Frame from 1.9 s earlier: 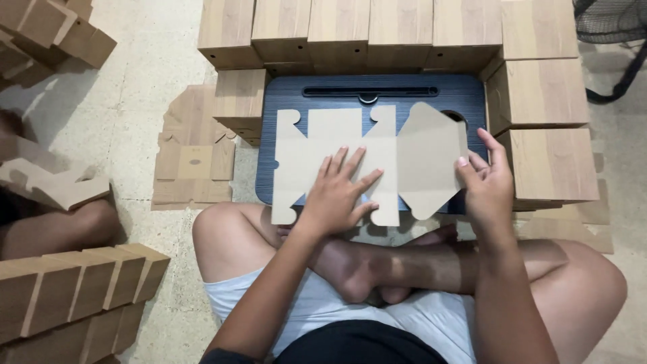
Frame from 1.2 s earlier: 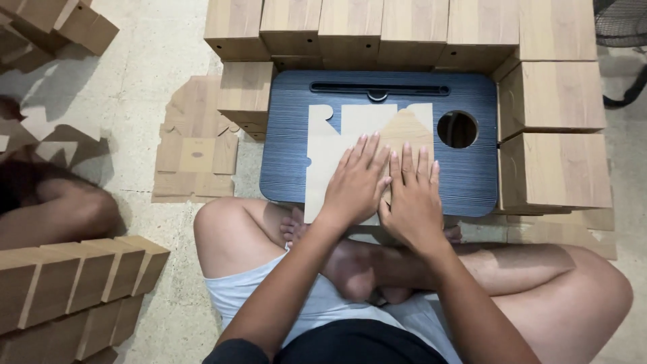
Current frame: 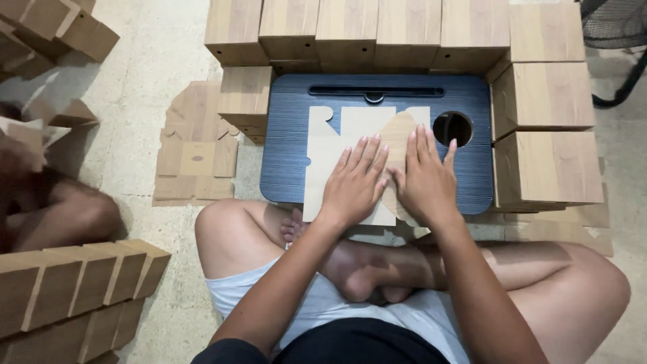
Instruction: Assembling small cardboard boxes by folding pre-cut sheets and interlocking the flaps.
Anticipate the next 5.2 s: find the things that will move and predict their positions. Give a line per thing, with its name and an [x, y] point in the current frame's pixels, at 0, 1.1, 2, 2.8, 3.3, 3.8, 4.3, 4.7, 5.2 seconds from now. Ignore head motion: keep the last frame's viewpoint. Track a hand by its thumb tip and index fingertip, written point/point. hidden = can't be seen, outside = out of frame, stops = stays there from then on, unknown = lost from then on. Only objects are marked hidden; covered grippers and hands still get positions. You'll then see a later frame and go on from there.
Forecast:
die-cut cardboard box sheet: [376, 164] [375, 165] [374, 165] [395, 160] [364, 162] stops
left hand: [387, 180]/[387, 149] [388, 181]/[386, 149] [365, 166]/[366, 141] [350, 186]/[346, 159] [315, 152]/[305, 128] [371, 174]/[368, 149] stops
right hand: [388, 165]/[411, 136] [391, 175]/[412, 143] [381, 204]/[402, 164] [467, 190]/[461, 210] [355, 210]/[360, 184] [370, 239]/[380, 199] [367, 172]/[388, 140] [369, 222]/[387, 186] [368, 205]/[386, 171]

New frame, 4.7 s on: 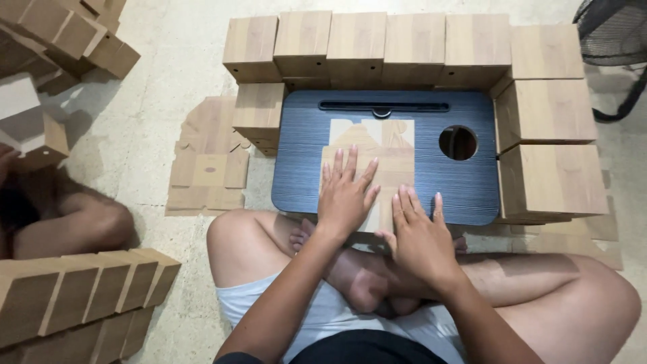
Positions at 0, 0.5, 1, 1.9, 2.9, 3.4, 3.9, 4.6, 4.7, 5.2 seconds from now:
die-cut cardboard box sheet: [372, 174] [371, 174] [371, 175] [374, 176] [393, 180] [389, 180] [389, 180] [400, 181] stops
left hand: [380, 188]/[377, 163] [380, 188]/[376, 162] [379, 189]/[377, 163] [395, 195]/[362, 161] [410, 211]/[408, 180] [352, 176]/[325, 160] [348, 165]/[326, 155] [401, 213]/[386, 177] [404, 228]/[382, 192] [405, 194]/[375, 158]
right hand: [378, 232]/[395, 197] [377, 216]/[394, 183] [376, 186]/[396, 156] [420, 183]/[430, 164] [425, 197]/[411, 176] [402, 198]/[405, 177] [402, 198]/[404, 179] [392, 197]/[390, 171] stops

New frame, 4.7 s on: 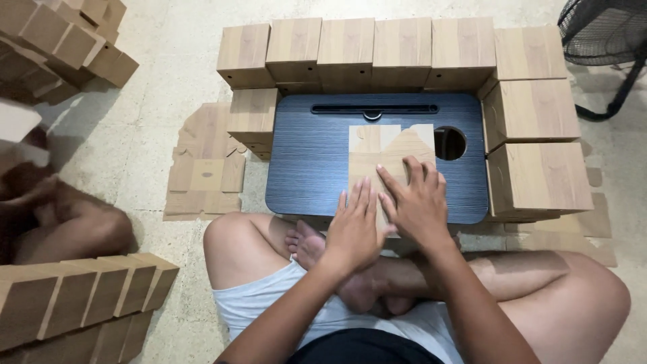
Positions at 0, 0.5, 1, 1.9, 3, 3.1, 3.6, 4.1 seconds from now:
die-cut cardboard box sheet: [390, 180] [392, 179] [390, 180] [359, 180] [369, 179] stops
left hand: [396, 227]/[374, 192] [396, 193]/[367, 159] [399, 231]/[364, 187] [302, 210]/[292, 186] [402, 209]/[398, 171] [404, 212]/[398, 173] [406, 196]/[398, 172] [405, 199]/[398, 173]
right hand: [382, 194]/[380, 171] [384, 196]/[381, 172] [382, 195]/[380, 171] [420, 208]/[425, 150] [438, 238]/[433, 183] [444, 228]/[435, 185] [421, 203]/[435, 170] [439, 204]/[440, 170]

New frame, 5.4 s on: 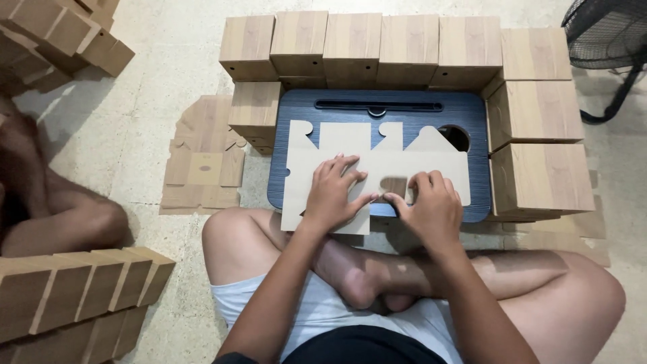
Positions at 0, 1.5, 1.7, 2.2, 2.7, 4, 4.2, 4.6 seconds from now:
left hand: [374, 196]/[366, 175] [322, 186]/[330, 171] [318, 179]/[329, 163] [334, 192]/[327, 157] [338, 197]/[330, 160] [290, 188]/[301, 184] [280, 186]/[297, 176] [297, 189]/[291, 162]
right hand: [390, 200]/[412, 188] [379, 229]/[361, 204] [370, 203]/[371, 192] [350, 199]/[373, 159] [347, 206]/[366, 160] [316, 234]/[315, 202] [314, 221]/[316, 196] [302, 201]/[318, 170]

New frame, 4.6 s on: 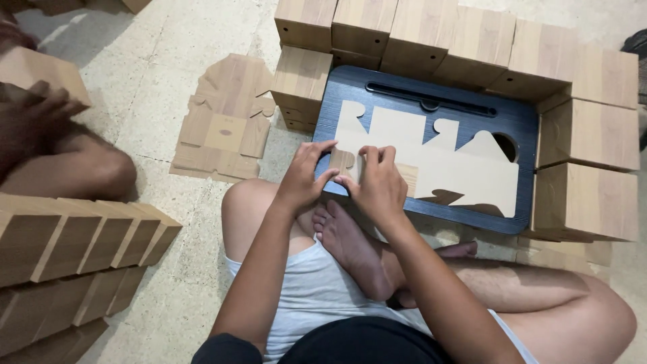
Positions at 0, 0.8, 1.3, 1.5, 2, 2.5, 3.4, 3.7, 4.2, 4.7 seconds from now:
die-cut cardboard box sheet: [425, 167] [422, 165] [422, 163] [422, 164] [426, 156] [426, 156] [430, 157] [424, 159] [419, 167] [404, 168]
left hand: [335, 171]/[336, 142] [333, 179]/[337, 147] [332, 179]/[336, 149] [332, 180]/[338, 149] [378, 206]/[365, 173] [399, 220]/[382, 175] [354, 162]/[369, 150] [364, 197]/[360, 179] [376, 251]/[390, 203] [399, 237]/[402, 189]
right hand: [340, 184]/[363, 155] [352, 185]/[366, 148] [376, 210]/[383, 191] [421, 223]/[432, 210] [415, 228]/[436, 190] [415, 227]/[435, 191] [472, 209]/[509, 179] [482, 191]/[500, 172] [478, 195]/[494, 168] [492, 201]/[507, 181]

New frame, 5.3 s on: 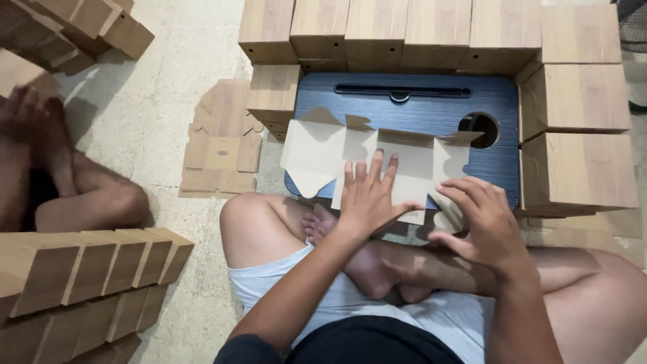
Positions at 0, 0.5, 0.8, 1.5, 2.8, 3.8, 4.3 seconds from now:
left hand: [423, 207]/[395, 154] [430, 222]/[430, 180] [444, 226]/[443, 186] [452, 228]/[440, 189] [392, 185]/[380, 157] [389, 187]/[374, 154] [338, 180]/[345, 163]
right hand: [428, 237]/[439, 189] [455, 197]/[459, 186] [450, 184]/[483, 149] [453, 186]/[478, 153] [414, 187]/[448, 160] [431, 187]/[456, 156] [385, 216]/[385, 194]

